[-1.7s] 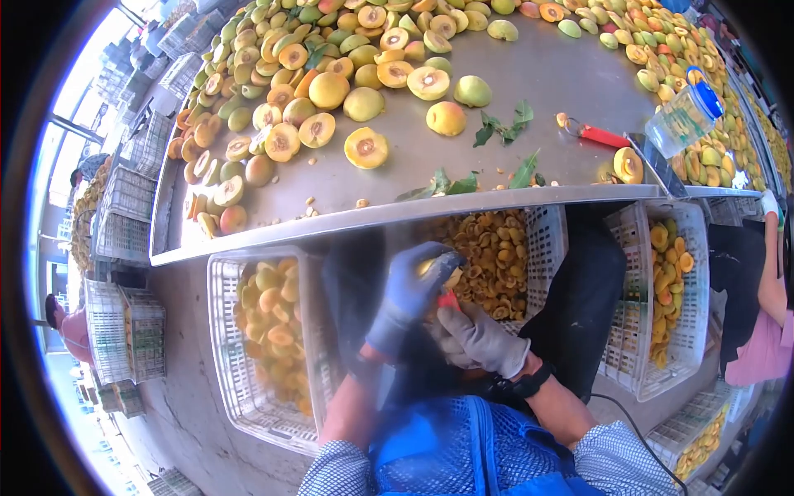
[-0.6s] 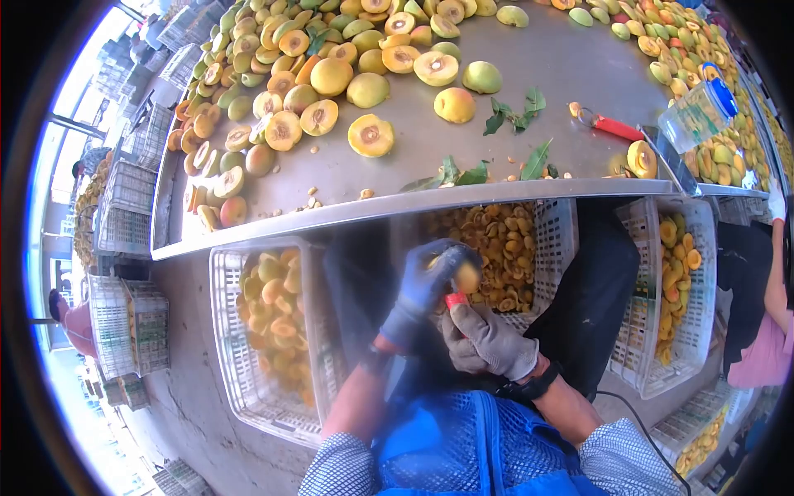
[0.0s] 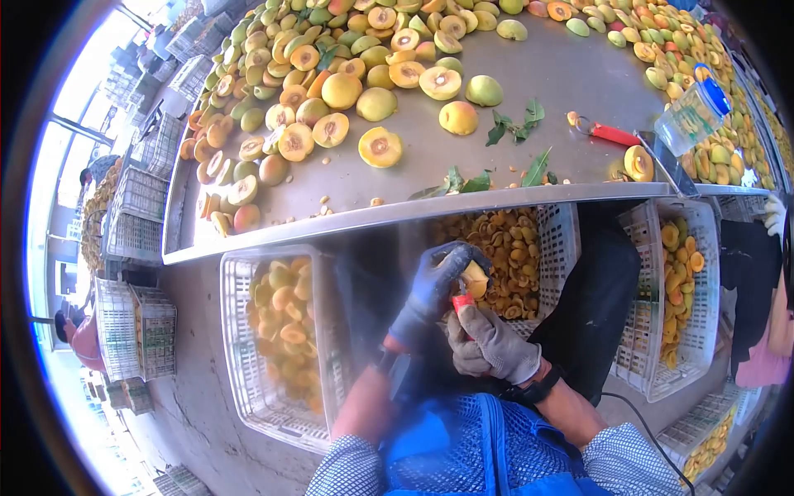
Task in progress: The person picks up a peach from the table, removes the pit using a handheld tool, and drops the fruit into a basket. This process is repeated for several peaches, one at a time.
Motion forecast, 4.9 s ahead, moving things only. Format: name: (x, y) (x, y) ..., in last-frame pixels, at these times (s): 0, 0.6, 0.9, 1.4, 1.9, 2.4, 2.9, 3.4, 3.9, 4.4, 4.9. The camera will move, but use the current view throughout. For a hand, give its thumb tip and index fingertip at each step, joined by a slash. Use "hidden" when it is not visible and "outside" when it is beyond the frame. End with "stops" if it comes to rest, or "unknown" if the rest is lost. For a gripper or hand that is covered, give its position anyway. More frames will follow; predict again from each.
red-handled pitting tool: (463, 303) (462, 306) (473, 307) (489, 287) (480, 302) (505, 293) (486, 291) (498, 275) (498, 286) (490, 284) (529, 266)
yellow peach half: (470, 278) (473, 280) (478, 279) (461, 268) (471, 273) (441, 279) hidden hidden hidden hidden hidden
yellow peach half with pit: (380, 146) (380, 146) (380, 146) (380, 146) (380, 146) (380, 146) (379, 148) (404, 189) (520, 123) (580, 128) (580, 128)
green-skinned peach half: (484, 91) (484, 91) (484, 91) (484, 91) (484, 91) (484, 91) (484, 91) (484, 91) (484, 91) (494, 99) (479, 198)
left hand: (467, 253)/(480, 264) (459, 252)/(485, 266) (456, 242)/(488, 263) (416, 234)/(460, 235) (428, 236)/(479, 253) (392, 248)/(430, 247) (367, 159)/(342, 142) (406, 190)/(392, 167) (533, 124)/(514, 112) (499, 106)/(495, 79) (486, 204)/(477, 164)
right hand: (463, 311)/(462, 341) (469, 311)/(467, 346) (475, 320)/(475, 344) (488, 301)/(485, 324) (474, 316)/(475, 309) (501, 307)/(507, 306) (480, 308)/(485, 309) (489, 296)/(487, 274) (488, 302)/(483, 302) (486, 297)/(483, 296) (517, 279)/(520, 277)

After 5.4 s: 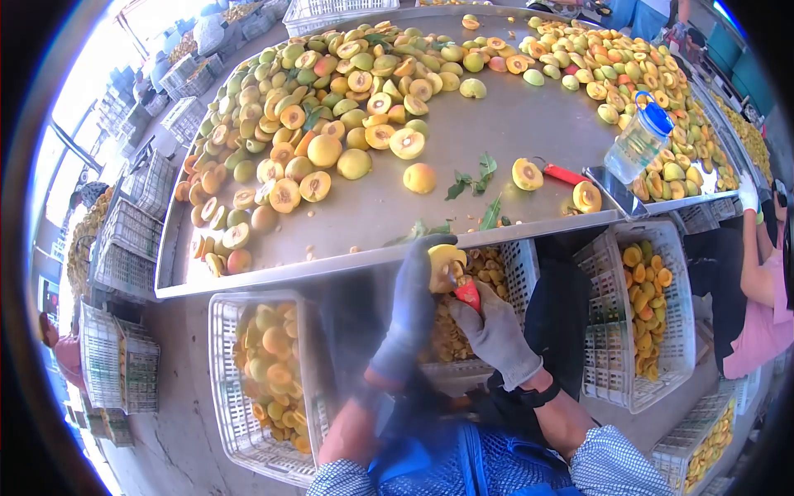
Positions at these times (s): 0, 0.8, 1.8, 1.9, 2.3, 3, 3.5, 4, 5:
red-handled pitting tool: (466, 291) (474, 300) (456, 313) (456, 312) (453, 311) (450, 319) (449, 325) (442, 328) (464, 332)
green-skinned peach half: (445, 267) (450, 291) (449, 287) (448, 286) (444, 287) (442, 297) (440, 300) (437, 302) (398, 305)
left hand: (434, 256)/(447, 242) (439, 279)/(445, 263) (437, 271)/(450, 265) (435, 272)/(450, 266) (430, 276)/(444, 270) (440, 276)/(452, 283) (445, 293)/(450, 296) (453, 291)/(457, 301) (369, 273)/(404, 289)
right hand: (454, 304)/(462, 295) (463, 303)/(465, 304) (445, 320)/(444, 317) (444, 320)/(442, 317) (445, 318)/(445, 313) (442, 327)/(433, 328) (435, 337)/(429, 346) (437, 351)/(417, 358) (477, 334)/(471, 347)

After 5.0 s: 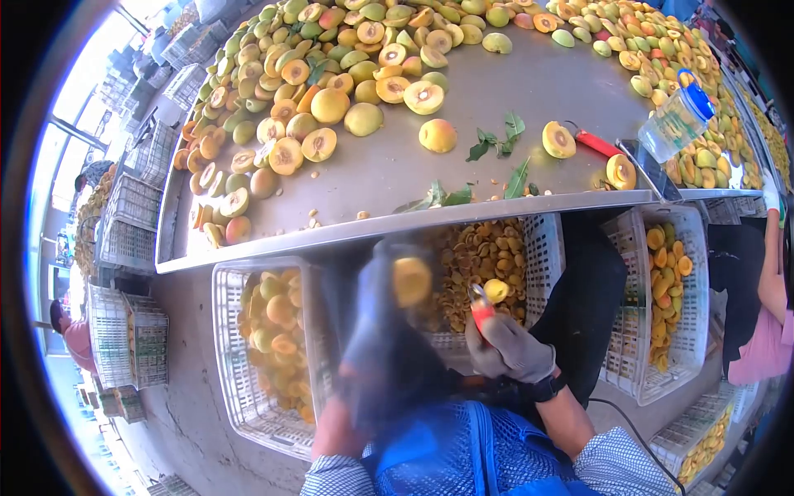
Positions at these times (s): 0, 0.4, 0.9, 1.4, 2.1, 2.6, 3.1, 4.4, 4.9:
red-handled pitting tool: (481, 311) (474, 293) (495, 278) (460, 268) (477, 277) (466, 293) (461, 298) (455, 302) (452, 306)
red-blushed yellow peach half: (437, 135) (437, 135) (406, 175) (441, 248) (436, 253) (453, 268) (454, 274) stops
left hand: (378, 244)/(418, 262) (378, 183)/(363, 153) (404, 167)/(406, 146) (415, 225)/(450, 222) (421, 239)/(442, 227) (440, 248)/(454, 238) (453, 245)/(473, 255) (453, 250)/(465, 265) (439, 249)/(458, 261)
right hand: (495, 313)/(489, 330) (472, 297)/(470, 319) (487, 288)/(482, 299) (451, 282)/(455, 271) (464, 291)/(464, 287) (455, 301)/(455, 296) (451, 311)/(446, 302) (443, 315)/(442, 305) (435, 318)/(436, 316)

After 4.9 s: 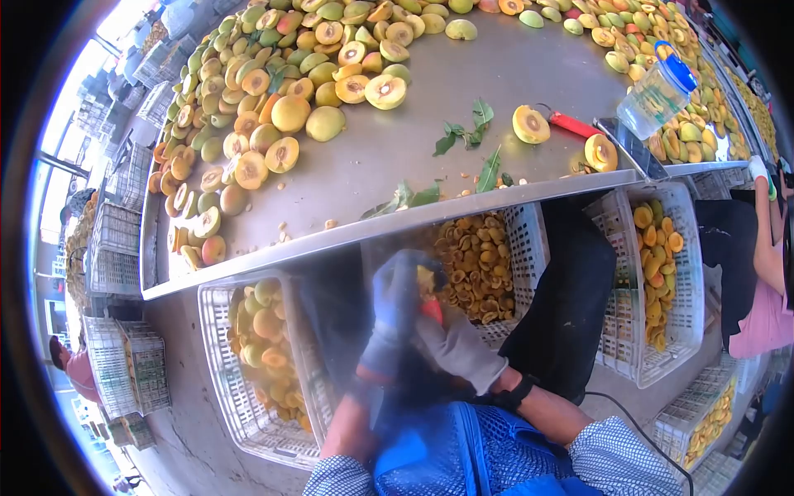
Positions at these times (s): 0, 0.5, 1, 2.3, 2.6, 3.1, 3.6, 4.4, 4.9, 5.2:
red-handled pitting tool: (431, 309) (430, 303) (429, 297) (423, 328) (437, 306) (434, 295) (406, 287) (419, 304) stops
red-blushed yellow peach half: (424, 280) (424, 275) (423, 273) (425, 301) (354, 296) hidden hidden hidden hidden hidden
yellow peach half: (282, 155) (282, 155) (282, 155) (282, 155) (282, 155) (279, 153) (317, 203) (387, 265) (390, 279) (397, 280)
left hand: (409, 252)/(431, 262) (411, 254)/(428, 259) (404, 252)/(419, 254) (414, 279)/(448, 296) (305, 266)/(362, 265) (278, 162)/(253, 145) (314, 207)/(301, 185) (386, 264)/(385, 246) (388, 269)/(389, 252) (390, 268)/(402, 255)
right hand: (413, 323)/(415, 321) (412, 319)/(416, 301) (411, 310)/(418, 295) (425, 337)/(433, 368) (439, 306)/(437, 338) (430, 305)/(435, 324) (395, 297)/(398, 306) (405, 318)/(411, 311) stops

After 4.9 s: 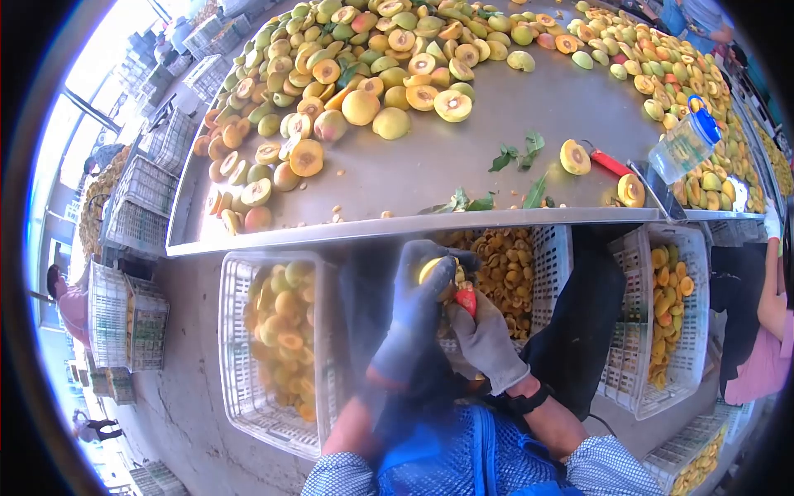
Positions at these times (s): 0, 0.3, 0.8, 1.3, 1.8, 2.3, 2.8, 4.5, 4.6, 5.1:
red-handled pitting tool: (465, 298) (461, 303) (458, 308) (454, 311) (506, 303) (473, 299) (440, 243) (453, 304) (453, 306) (458, 315)
yellow peach half: (438, 273) (444, 275) (452, 282) (462, 290) (399, 286) hidden hidden hidden hidden hidden
orange peach half: (306, 157) (306, 157) (306, 157) (306, 157) (306, 157) (307, 157) (388, 229) (441, 278) (444, 279) (459, 287)
left hand: (444, 261)/(446, 246) (446, 260)/(456, 252) (454, 259)/(467, 263) (458, 266)/(475, 283) (356, 257)/(404, 260) (306, 161)/(283, 145) (377, 220)/(375, 199) (446, 263)/(453, 260) (455, 265)/(461, 265) (472, 271)/(478, 281)
right hand: (453, 305)/(454, 301) (451, 312)/(452, 304) (444, 315)/(446, 314) (455, 319)/(452, 348) (513, 304)/(496, 331) (471, 304)/(467, 328) (429, 261)/(429, 259) (442, 312)/(438, 317) (441, 316)/(441, 318) (469, 310)/(461, 346)

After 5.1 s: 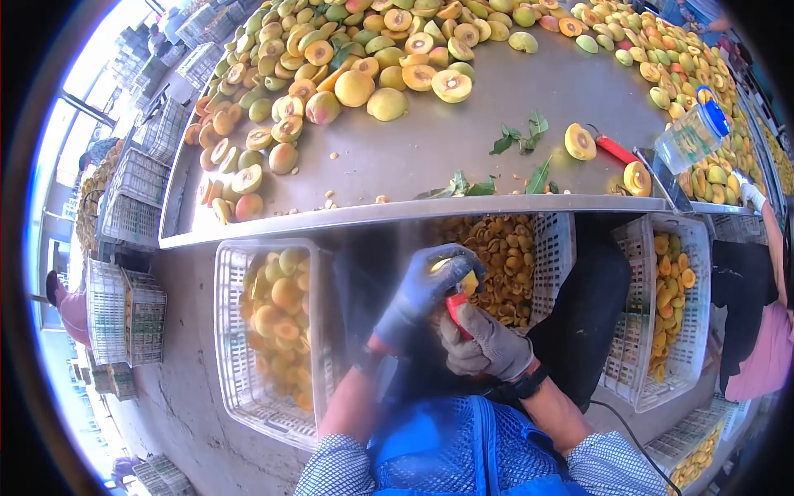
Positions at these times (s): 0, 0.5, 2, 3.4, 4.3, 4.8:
red-handled pitting tool: (457, 308) (493, 302) (447, 276) (471, 266) (469, 278) (479, 257)
orange peach half: (458, 277) (391, 283) hidden hidden hidden hidden
brownish-orange peach half: (283, 157) (283, 157) (429, 250) hidden hidden hidden
left hand: (472, 261)/(478, 270) (364, 260)/(399, 260) (415, 233)/(431, 226) (351, 254)/(355, 252) (435, 265)/(437, 245) (467, 249)/(474, 222)
right hand: (469, 303)/(460, 339) (499, 307)/(493, 319) (437, 287)/(448, 284) (470, 274)/(474, 292) (473, 278)/(464, 302) (487, 251)/(474, 279)

